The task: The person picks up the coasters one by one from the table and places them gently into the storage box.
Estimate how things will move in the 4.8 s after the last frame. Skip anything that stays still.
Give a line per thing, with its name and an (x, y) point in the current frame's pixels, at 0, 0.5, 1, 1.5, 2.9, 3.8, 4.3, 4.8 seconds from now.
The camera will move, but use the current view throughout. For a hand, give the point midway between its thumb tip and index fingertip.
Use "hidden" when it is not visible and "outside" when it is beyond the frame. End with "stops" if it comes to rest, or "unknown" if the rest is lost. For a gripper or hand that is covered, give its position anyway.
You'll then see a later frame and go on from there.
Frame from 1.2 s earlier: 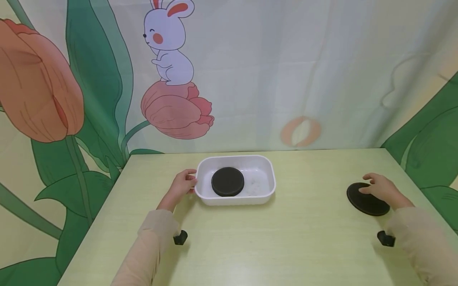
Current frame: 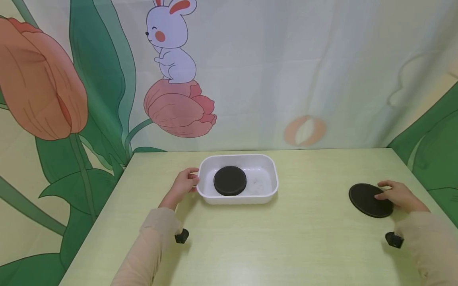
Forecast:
round black coaster: (371, 200) (370, 201) (369, 203) (370, 204) (349, 189) (304, 180) (276, 176) (256, 171)
right hand: (364, 187) (364, 189) (363, 192) (366, 193) (351, 174) (310, 167) (285, 164) (266, 161)

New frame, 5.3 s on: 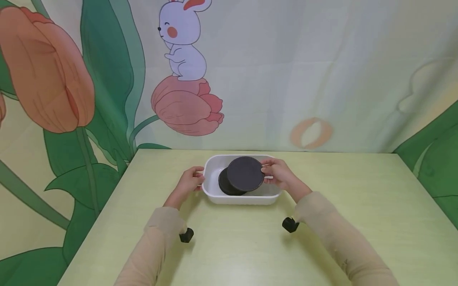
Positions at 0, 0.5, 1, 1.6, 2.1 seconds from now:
round black coaster: (245, 173) (238, 174) (235, 176) stops
right hand: (258, 165) (249, 168) (247, 169) (250, 173) unknown

